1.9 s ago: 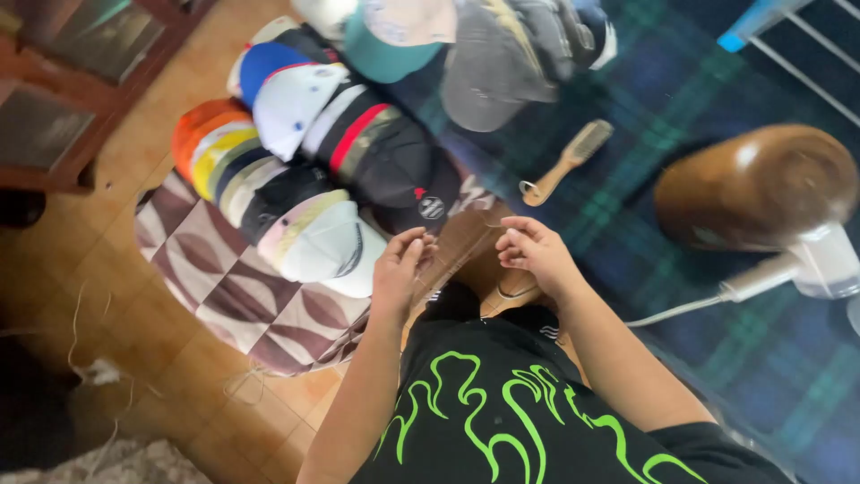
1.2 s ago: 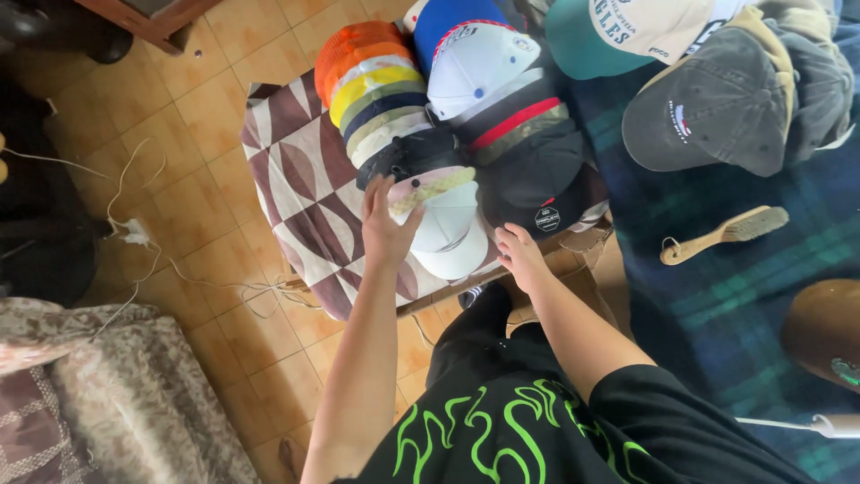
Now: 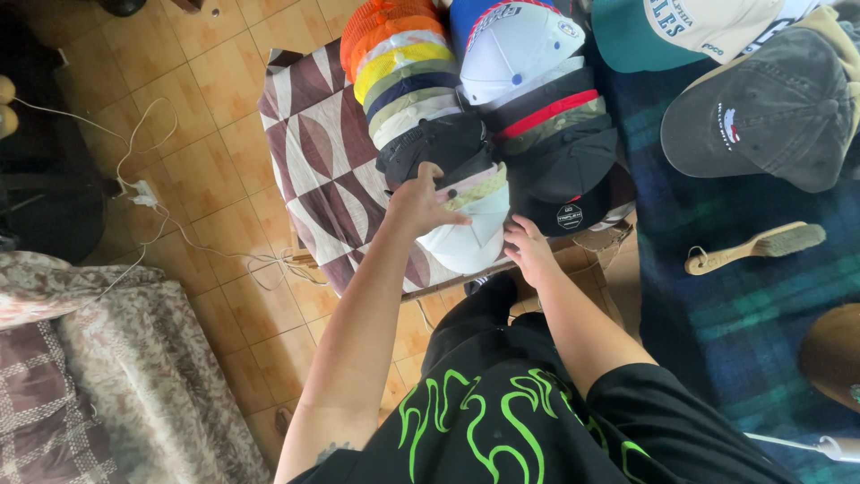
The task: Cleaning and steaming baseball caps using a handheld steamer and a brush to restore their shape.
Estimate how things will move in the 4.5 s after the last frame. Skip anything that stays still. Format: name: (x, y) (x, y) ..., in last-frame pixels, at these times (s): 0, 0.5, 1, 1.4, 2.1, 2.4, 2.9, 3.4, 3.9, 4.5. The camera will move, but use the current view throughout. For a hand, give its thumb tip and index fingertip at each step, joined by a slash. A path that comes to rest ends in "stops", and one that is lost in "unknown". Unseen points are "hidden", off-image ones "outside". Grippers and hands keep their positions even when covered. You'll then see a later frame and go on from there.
white baseball cap with dark band: (469, 231) (467, 242) (487, 258) (555, 337) outside outside outside outside outside outside
stack of beige, pink and black caps: (466, 180) (476, 191) (500, 212) (548, 275) outside outside outside outside outside outside
left hand: (468, 222)/(437, 176) (477, 228)/(441, 175) (486, 260)/(471, 239) (526, 347)/(507, 327) (781, 444)/(776, 438) (747, 384)/(772, 378) outside outside outside outside/(823, 483)
right hand: (503, 234)/(514, 214) (496, 252)/(501, 253) (506, 254)/(509, 246) (590, 294)/(574, 275) outside/(765, 477) (778, 468)/(778, 448) outside outside outside outside

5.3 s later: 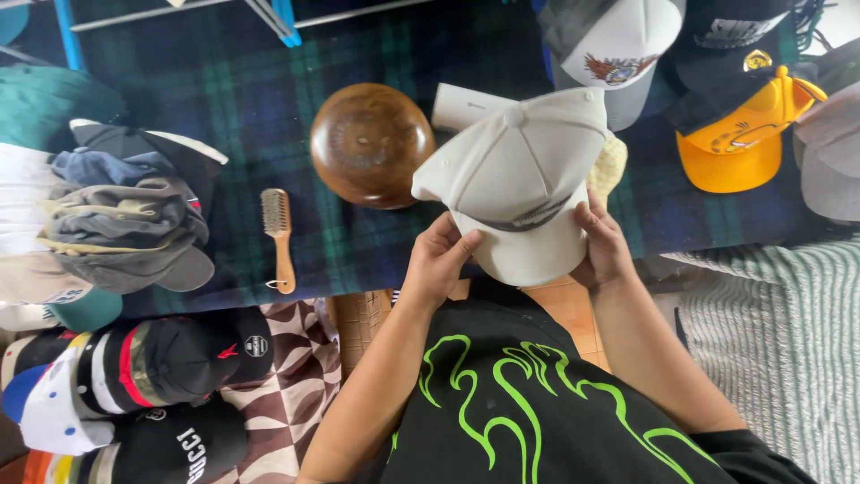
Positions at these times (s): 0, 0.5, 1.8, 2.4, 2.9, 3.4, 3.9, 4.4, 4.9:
white baseball cap with dark band: (516, 181) (424, 150) (502, 119) (377, 124) (359, 112) (375, 149) (378, 159) (355, 164) (363, 159)
left hand: (485, 229)/(480, 228) (358, 209)/(387, 196) (386, 129)/(383, 107) (320, 111)/(317, 97) (328, 170)/(301, 144) (347, 217)/(321, 179) (347, 221)/(323, 188) (293, 137)/(289, 112) (290, 117)/(312, 104)
right hand: (578, 199)/(567, 174) (480, 197)/(458, 182) (514, 178)/(490, 182) (470, 145)/(469, 130) (416, 155)/(427, 139) (429, 208)/(439, 189) (417, 229)/(427, 202) (406, 135)/(415, 95) (399, 108)/(390, 88)

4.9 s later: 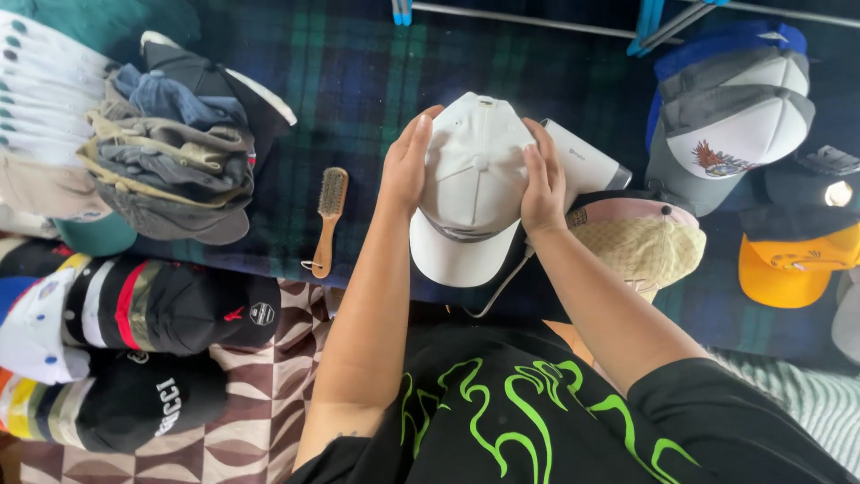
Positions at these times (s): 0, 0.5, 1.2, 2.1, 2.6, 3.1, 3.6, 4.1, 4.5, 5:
white baseball cap with dark band: (472, 183) (469, 183) (459, 174) (450, 186) (449, 193) (452, 207) (453, 204) (450, 200) (457, 189) (475, 179)
left hand: (424, 118)/(440, 109) (413, 158)/(413, 134) (441, 180)/(408, 150) (480, 211)/(432, 175) (433, 260)/(397, 239) (450, 279)/(448, 269) (426, 275)/(433, 262) (393, 248)/(406, 239) (371, 207)/(374, 192) (436, 138)/(435, 112)
right hand: (532, 151)/(523, 124) (520, 166)/(522, 130) (500, 163)/(503, 128) (466, 144)/(456, 109) (463, 142)/(457, 109) (431, 151)/(417, 131) (434, 144)/(430, 122) (430, 124)/(432, 116) (521, 104)/(514, 77) (536, 159)/(534, 131)

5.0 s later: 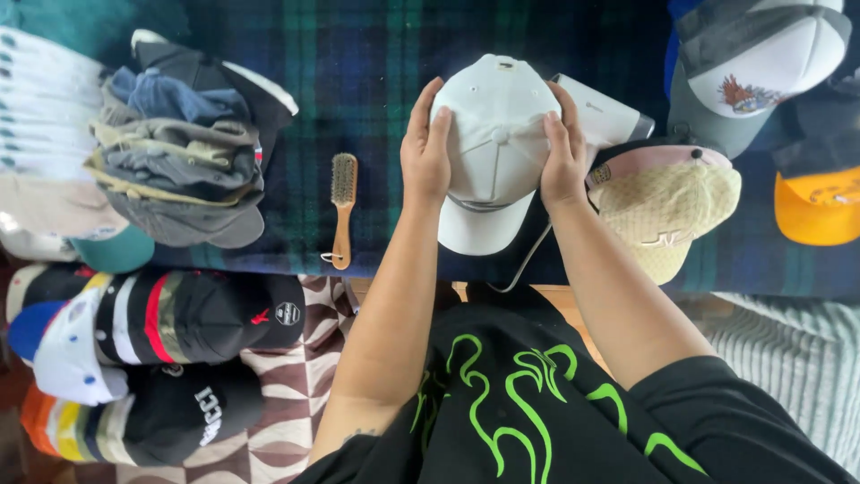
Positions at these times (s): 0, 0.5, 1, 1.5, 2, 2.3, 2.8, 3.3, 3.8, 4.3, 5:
white baseball cap with dark band: (490, 151) (507, 147) (508, 153) (508, 153) (508, 153) (491, 165) (492, 162) (495, 158) (484, 154) (482, 152) (489, 159)
wooden brush: (343, 210) (343, 210) (353, 206) (368, 203) (557, 233) (525, 216) (564, 186) (567, 163) (502, 241) (463, 270) (513, 235)
left hand: (444, 113)/(438, 85) (498, 96)/(496, 67) (381, 202)/(351, 175) (396, 224)/(388, 220) (477, 257)/(465, 241) (453, 218)/(423, 188) (456, 230)/(426, 188) (458, 237)/(427, 188) (448, 232)/(418, 186) (440, 222)/(416, 186) (414, 192)/(428, 189)
right hand: (553, 119)/(547, 88) (550, 110)/(562, 84) (555, 254)/(556, 241) (526, 266)/(521, 248) (576, 264)/(575, 249) (541, 264)/(560, 232) (562, 215)/(593, 195) (578, 190)/(602, 159) (504, 279)/(525, 250) (475, 310)/(485, 274) (518, 279)/(547, 253)

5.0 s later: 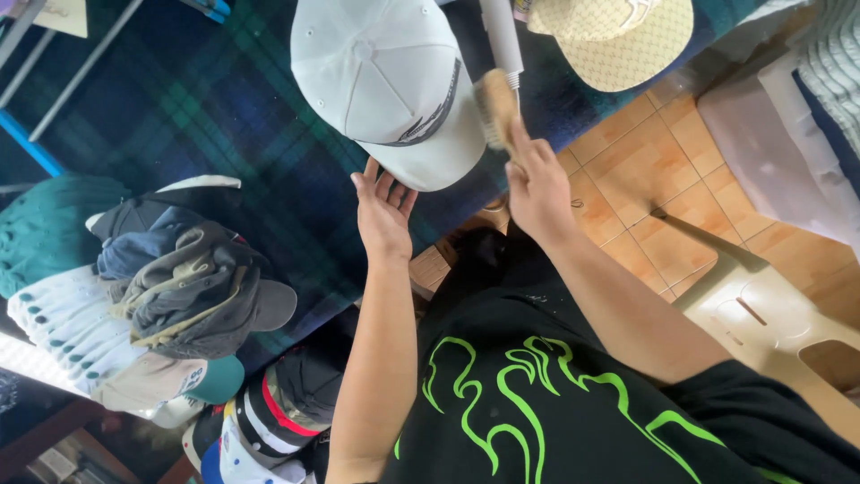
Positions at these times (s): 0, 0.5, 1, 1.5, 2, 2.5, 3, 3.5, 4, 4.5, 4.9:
white baseball cap with dark band: (387, 83) (388, 76) (390, 76) (394, 71) (392, 60) (391, 67) (392, 61) (383, 64) (382, 74) (382, 77) (388, 82)
wooden brush: (504, 121) (542, 88) (440, 178) (405, 173) (361, 158) (449, 149) (443, 148) (473, 92) (441, 173) (402, 44) (368, 7)
left hand: (351, 171)/(371, 154) (341, 181)/(383, 155) (353, 180)/(394, 151) (351, 188)/(391, 156) (352, 197)/(396, 161) (351, 195)/(395, 159) (354, 193)/(398, 158) (355, 195)/(398, 162) (371, 198)/(410, 171) (379, 200)/(416, 166) (385, 211)/(415, 171)
right hand: (507, 168)/(510, 122) (538, 133)/(540, 88) (460, 210)/(441, 182) (440, 195)/(403, 173) (392, 186)/(361, 160) (478, 161)/(451, 151) (456, 194)/(449, 153) (472, 136)/(488, 89) (465, 218)/(459, 178) (464, 56)/(415, 21) (429, 14)/outside

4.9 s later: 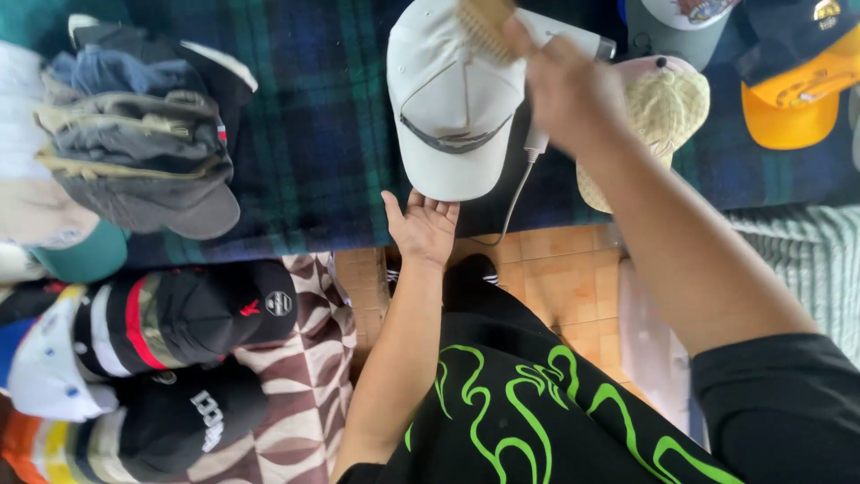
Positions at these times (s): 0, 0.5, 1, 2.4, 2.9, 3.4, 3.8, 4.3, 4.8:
white baseball cap with dark band: (454, 97) (445, 91) (445, 88) (471, 75) (472, 93) (477, 96) (478, 112) stops
wooden brush: (494, 30) (483, 8) (471, 143) outside (549, 0) (556, 38) (540, 43) (549, 57) (549, 44)
left hand: (383, 193)/(426, 178) (383, 206)/(421, 174) (378, 203)/(411, 160) (422, 172)/(430, 169) (416, 172)/(423, 168) (416, 172)/(422, 167) (390, 142)/(392, 136) (481, 78)/(465, 47) (473, 70)/(459, 39)
right hand: (532, 66)/(510, 19) (520, 18)/outside (517, 131)/(471, 140) (439, 19)/(455, 18) outside (619, 54)/(607, 44) (579, 73)/(560, 47) (579, 85)/(565, 54) (567, 94)/(567, 59)

